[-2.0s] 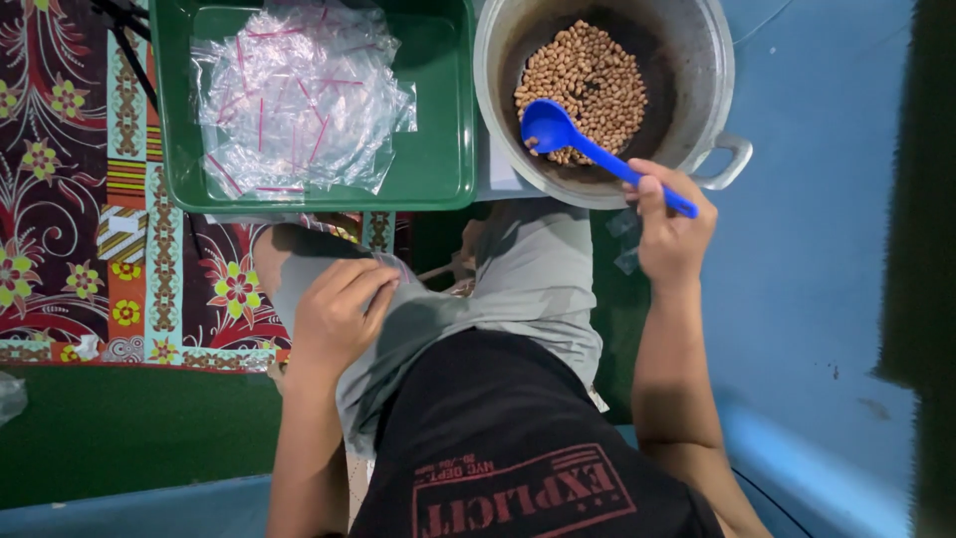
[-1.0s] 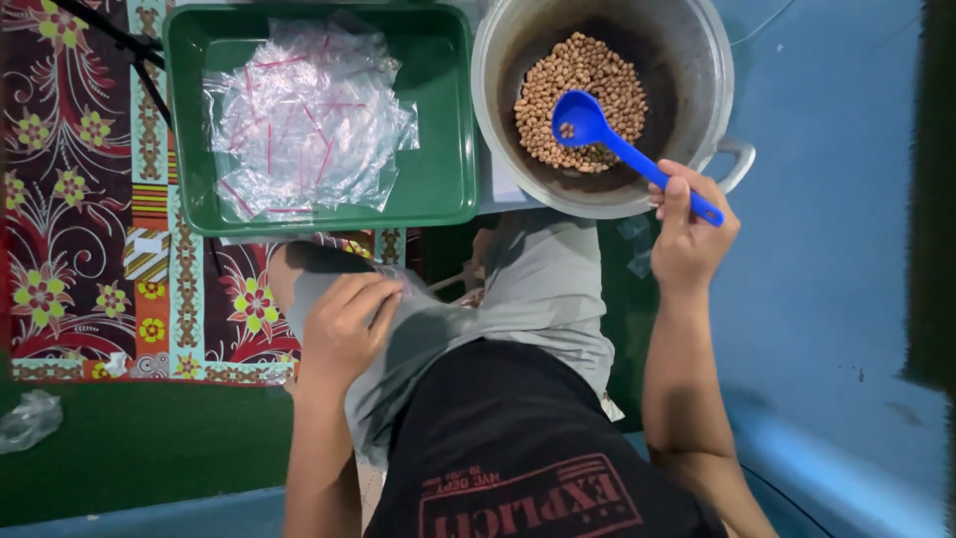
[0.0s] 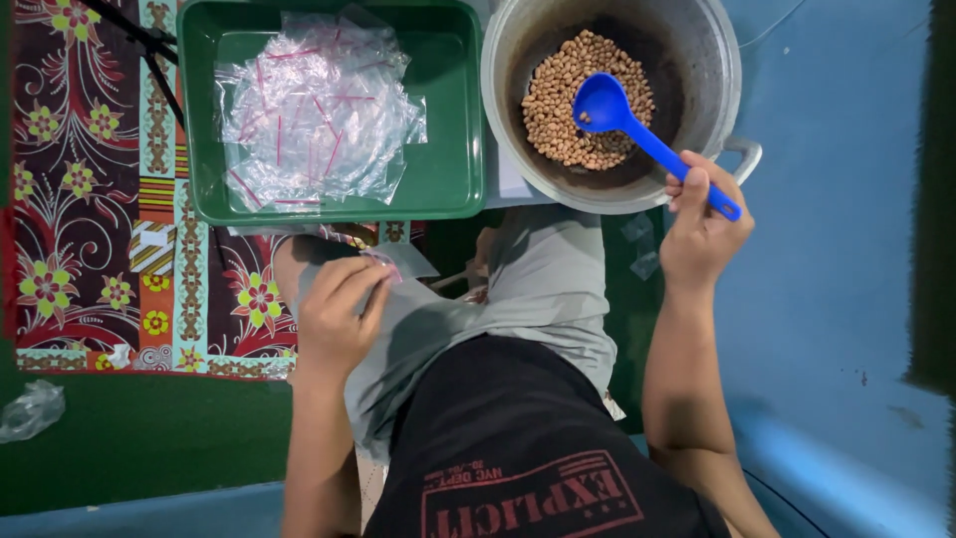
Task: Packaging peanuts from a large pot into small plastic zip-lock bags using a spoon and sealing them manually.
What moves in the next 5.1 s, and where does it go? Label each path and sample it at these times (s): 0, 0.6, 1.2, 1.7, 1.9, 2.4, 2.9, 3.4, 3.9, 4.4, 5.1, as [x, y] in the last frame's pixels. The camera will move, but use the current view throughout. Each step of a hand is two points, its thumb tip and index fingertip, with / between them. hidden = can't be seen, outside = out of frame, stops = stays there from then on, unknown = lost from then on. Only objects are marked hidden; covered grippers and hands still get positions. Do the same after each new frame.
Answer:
blue plastic spoon: [647, 140] [533, 150] [459, 182] [495, 278] [497, 274] [516, 275] [546, 291] outside [470, 296] [591, 269] [580, 281]
small clear zip-lock bag: [400, 265] [392, 173] [381, 179] [440, 302] [454, 308] [467, 303] [457, 289] hidden hidden hidden hidden
small clear zip-lock bag: hidden hidden hidden hidden hidden hidden hidden hidden hidden [289, 131] [213, 122]
left hand: [389, 274]/[391, 266] [391, 163]/[384, 153] [396, 173]/[372, 170] [438, 301]/[430, 292] [444, 314]/[444, 301] [456, 294]/[460, 284] [456, 292]/[445, 263] [433, 318]/[435, 307] [420, 340]/[423, 332] [300, 140]/[289, 119] [206, 126]/[199, 113]
right hand: [700, 168]/[682, 158] [612, 178]/[590, 160] [514, 263]/[508, 228] [457, 306]/[446, 266] [466, 294]/[461, 289] [481, 288]/[478, 282] [492, 272]/[490, 270] outside [397, 325]/[401, 311] [540, 248]/[555, 250] [505, 270]/[522, 254]

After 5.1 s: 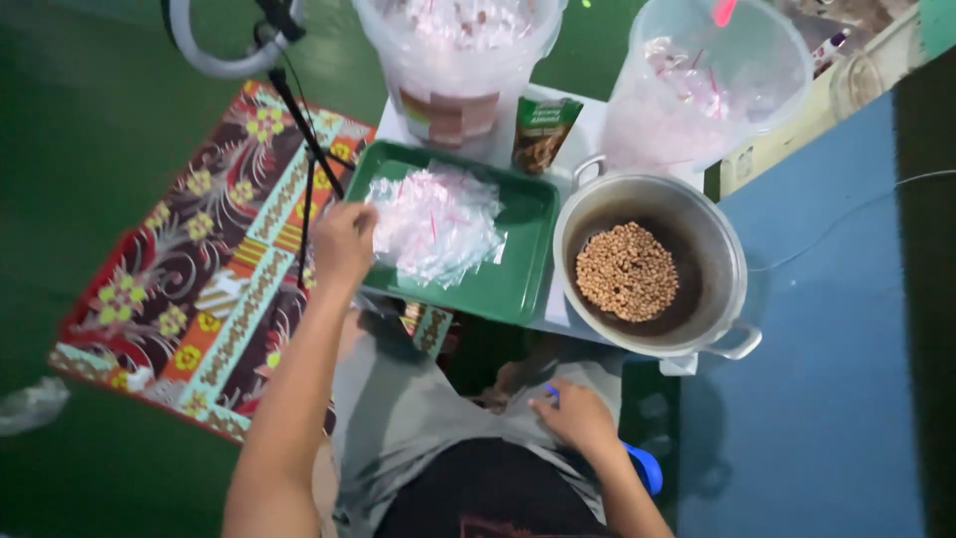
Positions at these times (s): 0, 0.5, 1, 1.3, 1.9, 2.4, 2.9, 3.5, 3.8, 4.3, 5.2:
blue plastic spoon: [600, 435] [568, 433] [554, 420] [559, 374] [511, 381] [542, 417] [552, 438] [703, 295] [652, 293] [704, 322] [668, 292]
small clear zip-lock bag: [376, 223] [366, 235] [491, 392] [503, 388] [469, 377] [472, 392] [473, 435] [450, 390] [494, 387] [488, 346] [519, 273]
left hand: [370, 224]/[371, 215] [371, 222]/[366, 245] [505, 401]/[487, 400] [487, 389]/[491, 386] [489, 409]/[472, 402] [466, 408]/[470, 399] [456, 444]/[470, 435] [445, 393]/[451, 383] [482, 395]/[487, 388] [490, 359]/[491, 349] [514, 267]/[516, 251]
right hand: [536, 404]/[552, 396] [505, 416]/[509, 412] [510, 399]/[506, 397] [531, 380]/[543, 344] [478, 395]/[480, 392] [489, 404]/[496, 403] [500, 442]/[499, 433] [717, 312]/[718, 302] [668, 321]/[668, 311] [712, 325]/[705, 314] [714, 331]/[705, 316]

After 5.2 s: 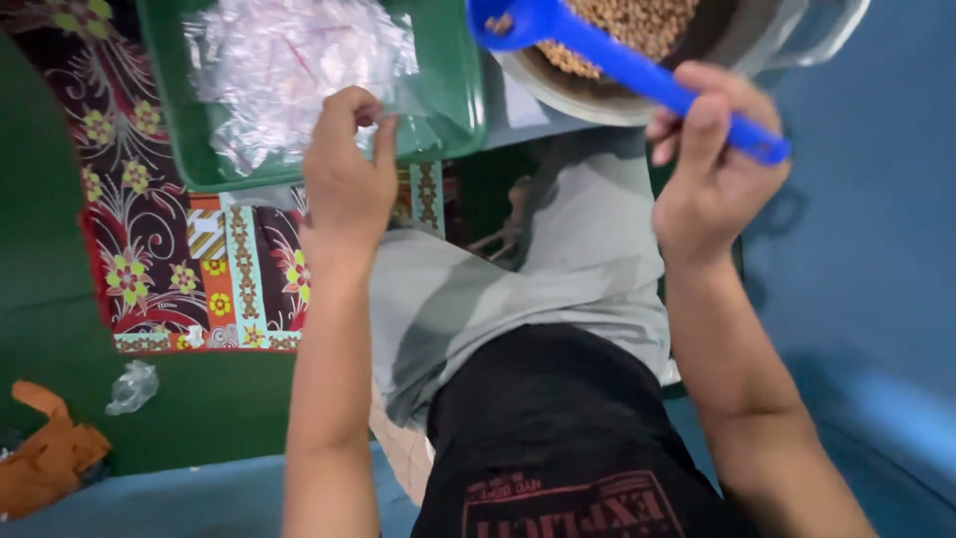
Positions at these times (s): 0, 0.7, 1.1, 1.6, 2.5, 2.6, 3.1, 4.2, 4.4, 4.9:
blue plastic spoon: [620, 64] [621, 258] [544, 289] [552, 275] [615, 236] [614, 239] [621, 226] [625, 227] [626, 254] [577, 290]
small clear zip-lock bag: [400, 131] [389, 166] [456, 301] [470, 296] hidden hidden hidden hidden hidden hidden
small clear zip-lock bag: hidden hidden hidden hidden hidden hidden hidden [340, 111] [336, 151] [496, 284]
left hand: [392, 123]/[375, 102] [392, 194]/[385, 192] [459, 306]/[450, 297] [463, 296]/[463, 285] outside outside [327, 95]/[311, 64] [326, 91]/[320, 99] [319, 150]/[317, 161] [488, 310]/[478, 286]
right hand: [709, 104]/[692, 79] [737, 357]/[660, 293] [471, 297]/[469, 300] [484, 290]/[481, 285] [540, 230]/[547, 224] [541, 228]/[546, 223] [549, 226]/[552, 215] [552, 222]/[558, 211] [553, 245]/[558, 237] [520, 286]/[516, 275]

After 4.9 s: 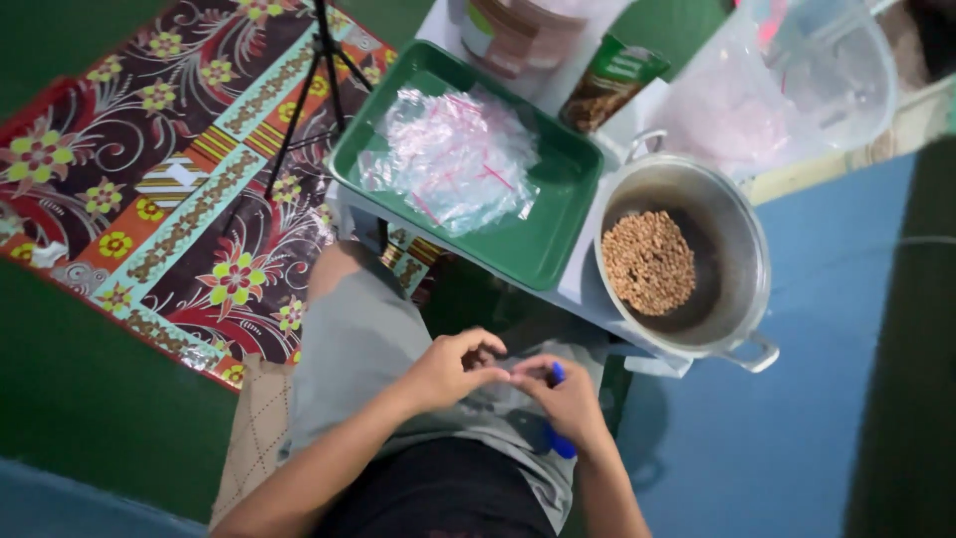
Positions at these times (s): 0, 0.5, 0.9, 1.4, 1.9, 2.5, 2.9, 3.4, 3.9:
blue plastic spoon: [560, 409] [553, 404] [539, 404] [536, 410] [533, 373] [610, 400] [701, 295] [681, 290] [696, 289]
small clear zip-lock bag: [508, 369] [504, 341] [490, 338] [485, 345] [504, 359] [484, 365] [473, 339] [479, 325] [504, 272]
left hand: [502, 383]/[500, 362] [485, 363]/[483, 352] [488, 373]/[485, 356] [495, 383]/[490, 380] [476, 380]/[490, 370] [470, 360]/[469, 356] [467, 346]/[467, 340] [474, 338]/[475, 331] [502, 286]/[501, 280]
right hand: [517, 383]/[517, 373] [530, 368]/[542, 362] [510, 362]/[522, 363] [506, 371]/[513, 367] [512, 377]/[518, 383] [684, 390]/[632, 383] [708, 321]/[709, 309] [719, 328]/[706, 314] [730, 330]/[721, 316]

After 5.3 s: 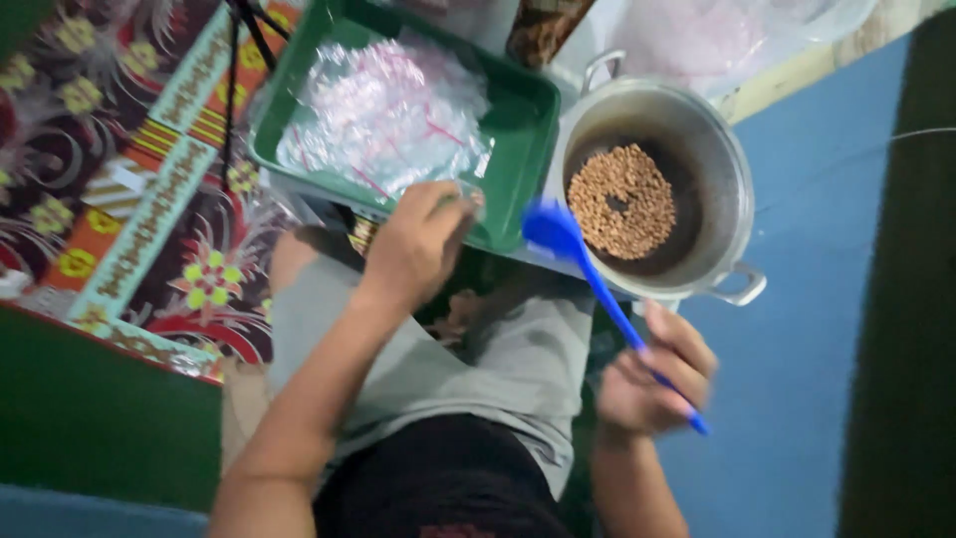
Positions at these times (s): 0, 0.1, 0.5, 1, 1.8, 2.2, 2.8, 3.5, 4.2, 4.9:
blue plastic spoon: [608, 303] [631, 359] [526, 342] [546, 349] [580, 355] [585, 347] [582, 338] [583, 341] [526, 372] [522, 360]
small clear zip-lock bag: [469, 206] [477, 246] [471, 341] [477, 339] [340, 202] hidden hidden hidden hidden hidden
small clear zip-lock bag: hidden hidden hidden hidden hidden hidden [426, 137] [424, 118] [466, 338] [458, 337]
left hand: [476, 220]/[469, 208] [482, 261]/[477, 253] [458, 349]/[466, 329] [463, 333]/[467, 329] [344, 158]/[331, 154] outside [421, 153]/[420, 137] [417, 106]/[411, 94] [441, 313]/[444, 307] [443, 326]/[448, 320]
right hand: [669, 394]/[635, 350] [635, 356]/[618, 346] [488, 343]/[484, 333] [488, 340]/[485, 333] [519, 319]/[526, 306] [539, 311]/[540, 307] [537, 302]/[544, 301] [539, 307]/[546, 307] [489, 372]/[480, 292] [479, 337]/[478, 318]

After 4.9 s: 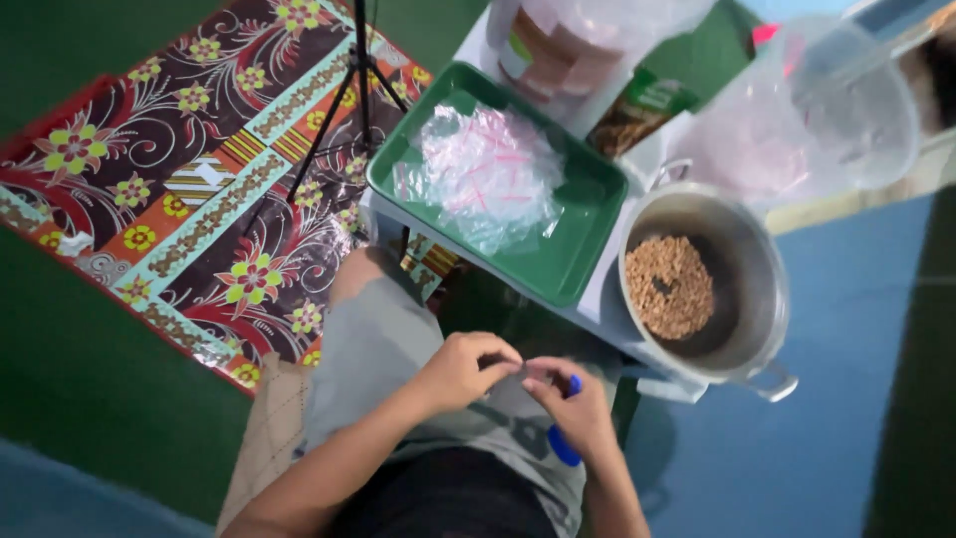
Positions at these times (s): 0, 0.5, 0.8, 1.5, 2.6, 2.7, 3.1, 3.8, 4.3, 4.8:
blue plastic spoon: [569, 420] [580, 412] [573, 411] [578, 413] [590, 424] [585, 388] [766, 349] [695, 337] [717, 332] [717, 321]
small clear zip-lock bag: [515, 384] [511, 385] [507, 378] [514, 372] [521, 391] [517, 381] [477, 339] [506, 334] [528, 306] [550, 274]
left hand: [511, 370]/[516, 365] [501, 387]/[509, 381] [501, 373]/[498, 367] [490, 386]/[504, 373] [494, 403]/[502, 399] [494, 385]/[502, 383] [474, 344]/[481, 334] [502, 339]/[503, 330] [521, 319]/[517, 310] [556, 287]/[550, 281]
right hand: [530, 389]/[531, 370] [523, 394]/[519, 384] [517, 376]/[527, 376] [521, 391]/[525, 390] [538, 397]/[531, 387] [564, 378]/[551, 376] [808, 406]/[784, 414] [730, 370]/[712, 357] [776, 389]/[751, 366] [746, 367]/[736, 350]

